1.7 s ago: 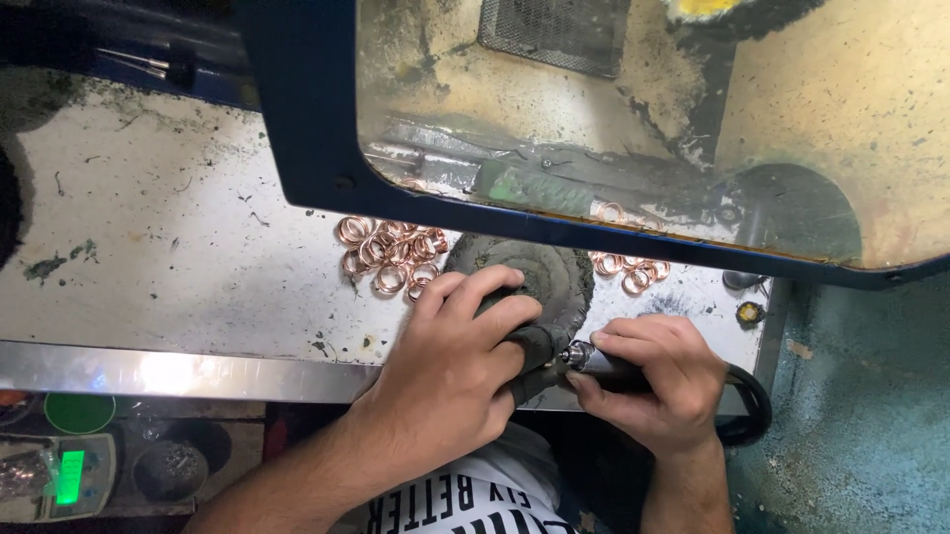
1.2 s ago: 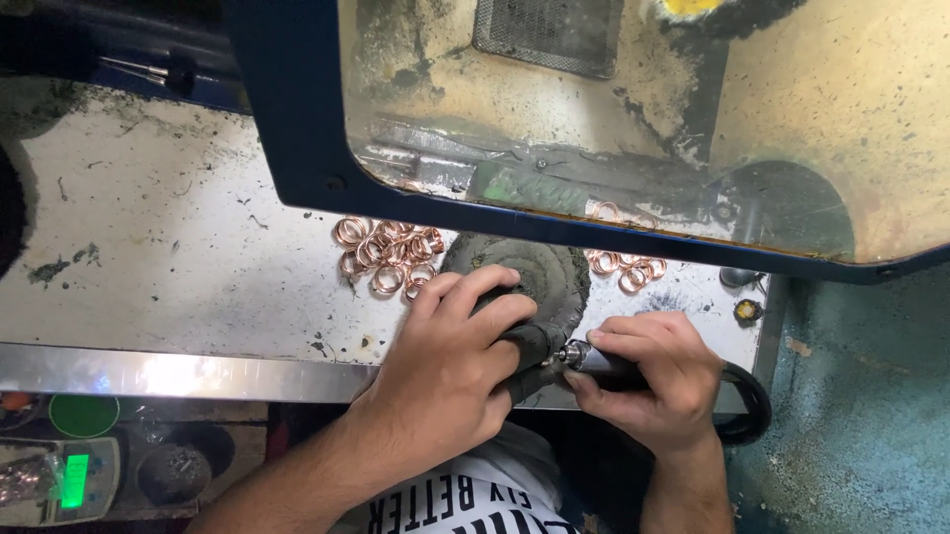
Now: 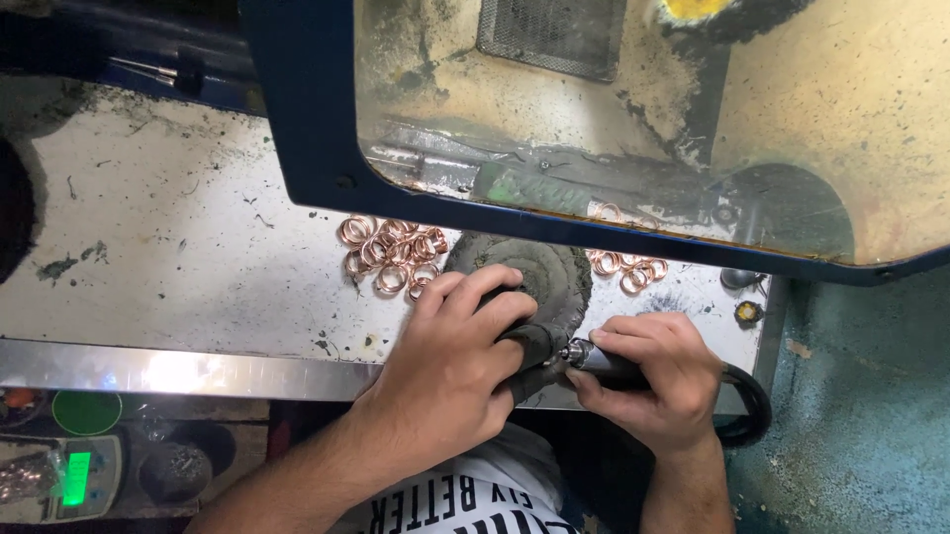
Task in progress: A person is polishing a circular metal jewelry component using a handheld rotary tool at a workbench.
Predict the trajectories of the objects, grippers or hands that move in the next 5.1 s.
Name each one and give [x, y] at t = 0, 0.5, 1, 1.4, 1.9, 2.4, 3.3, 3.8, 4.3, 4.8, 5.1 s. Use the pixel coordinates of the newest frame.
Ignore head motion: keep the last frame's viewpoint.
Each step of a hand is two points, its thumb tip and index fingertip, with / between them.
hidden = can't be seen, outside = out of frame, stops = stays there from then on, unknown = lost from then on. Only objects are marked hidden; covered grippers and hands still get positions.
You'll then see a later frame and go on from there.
handheld rotary tool: [613, 362] [617, 367] [613, 366] [612, 365] [615, 365] [619, 369] [676, 340] [652, 360] [609, 363] stops
right hand: [566, 368]/[600, 336] [573, 372]/[604, 342] [568, 371]/[602, 340] [569, 370]/[602, 339] [574, 367]/[604, 339] [574, 371]/[609, 344] [638, 336]/[677, 319] [598, 360]/[649, 334] [567, 369]/[601, 337] stops

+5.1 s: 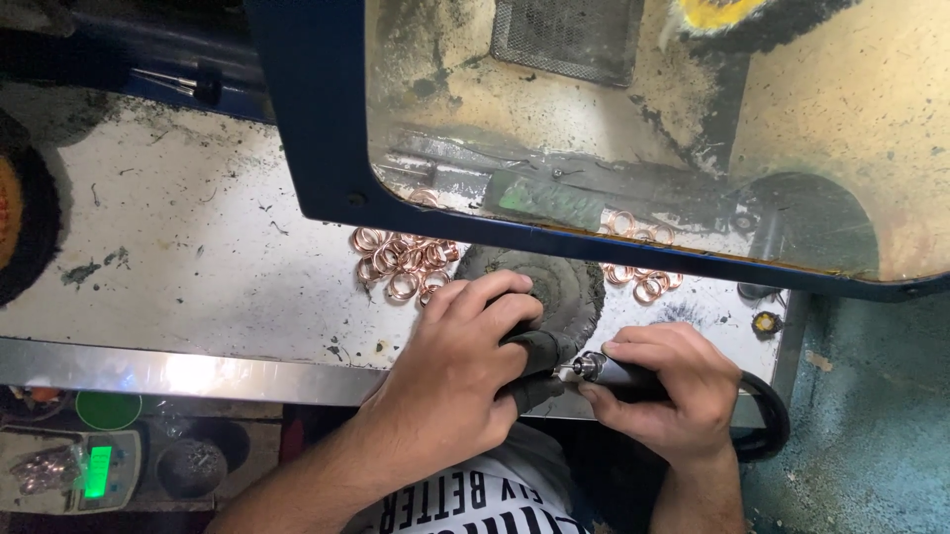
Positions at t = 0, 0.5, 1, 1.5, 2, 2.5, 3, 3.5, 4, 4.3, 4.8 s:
handheld rotary tool: [623, 374] [617, 372] [620, 374] [619, 371] [618, 372] [687, 355] [687, 349] [690, 352] [691, 353] [694, 352] [763, 333]
left hand: [502, 386]/[507, 379] [498, 385]/[504, 381] [496, 389]/[501, 382] [497, 390]/[507, 381] [498, 391]/[505, 382] [500, 389]/[501, 376] [507, 392]/[496, 383] [528, 392]/[503, 377] [424, 296]/[383, 262] [425, 347]/[393, 260] [515, 461]/[514, 411]
right hand: [579, 382]/[613, 347] [571, 381]/[604, 344] [575, 386]/[607, 349] [575, 378]/[606, 342] [572, 379]/[606, 347] [649, 345]/[694, 328] [647, 340]/[692, 326] [649, 339]/[691, 325] [654, 336]/[697, 326] [657, 332]/[701, 326] [700, 318]/[774, 304]

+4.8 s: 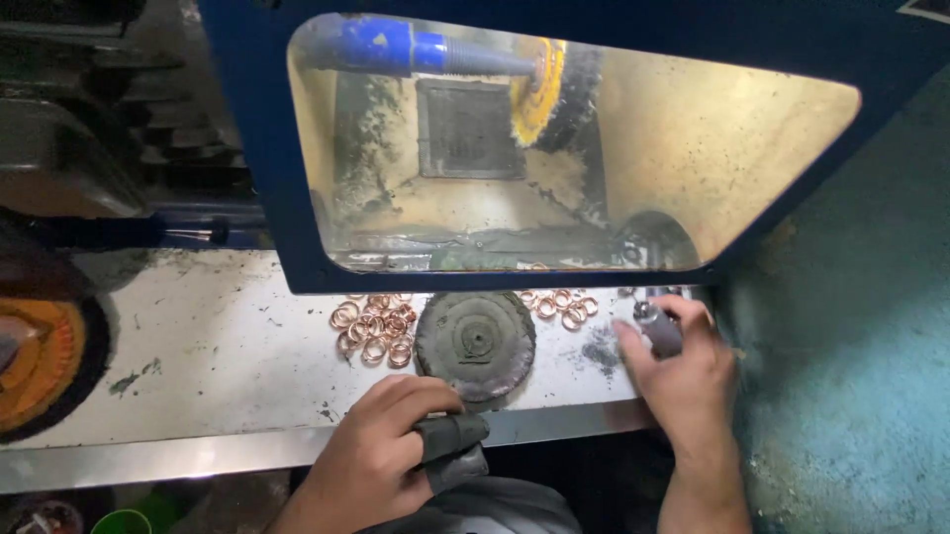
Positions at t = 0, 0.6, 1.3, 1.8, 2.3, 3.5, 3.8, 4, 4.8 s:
handheld rotary tool: [661, 331] [650, 312] [555, 345] [558, 345] [564, 350] [566, 341] [569, 343] [568, 343] [565, 317]
rose gold ring: [588, 306] [596, 318] [509, 376] [504, 385] stops
left hand: [475, 464]/[466, 422] [461, 445]/[445, 426] [500, 415]/[473, 383] [486, 402]/[479, 381] [471, 407]/[469, 387] [474, 406]/[469, 393] [472, 408]/[466, 399] [474, 406]/[470, 390] [490, 404]/[476, 391]
right hand: [616, 331]/[659, 306] [596, 320]/[645, 300] [514, 372]/[538, 317] [507, 384]/[544, 313] [515, 383]/[545, 314] [515, 380]/[553, 294] [519, 385]/[558, 300] [513, 386]/[556, 298] [539, 315]/[561, 303]

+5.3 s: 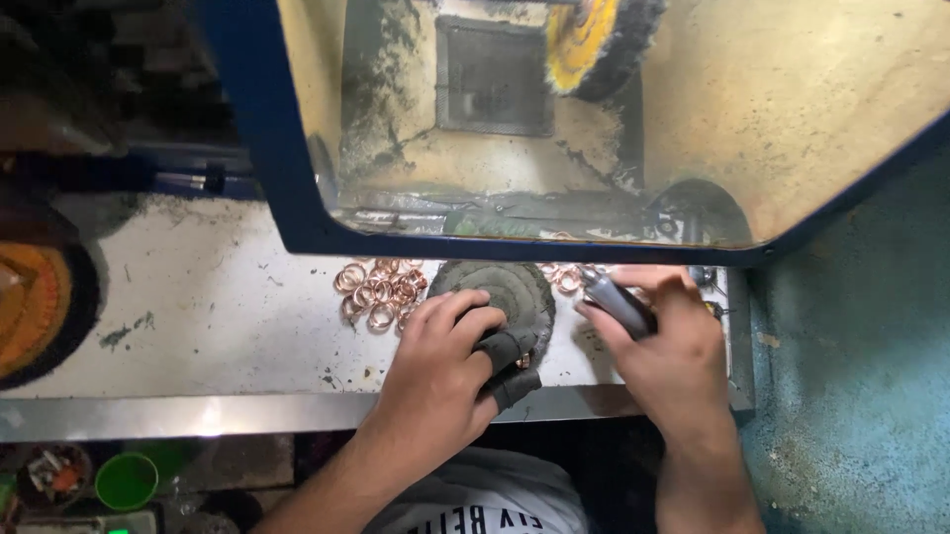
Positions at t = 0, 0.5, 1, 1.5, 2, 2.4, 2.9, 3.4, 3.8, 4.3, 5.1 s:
handheld rotary tool: [622, 309] [595, 363] [584, 361] stops
right hand: [587, 314]/[622, 280] [556, 373]/[585, 343] [547, 369]/[567, 340] stops

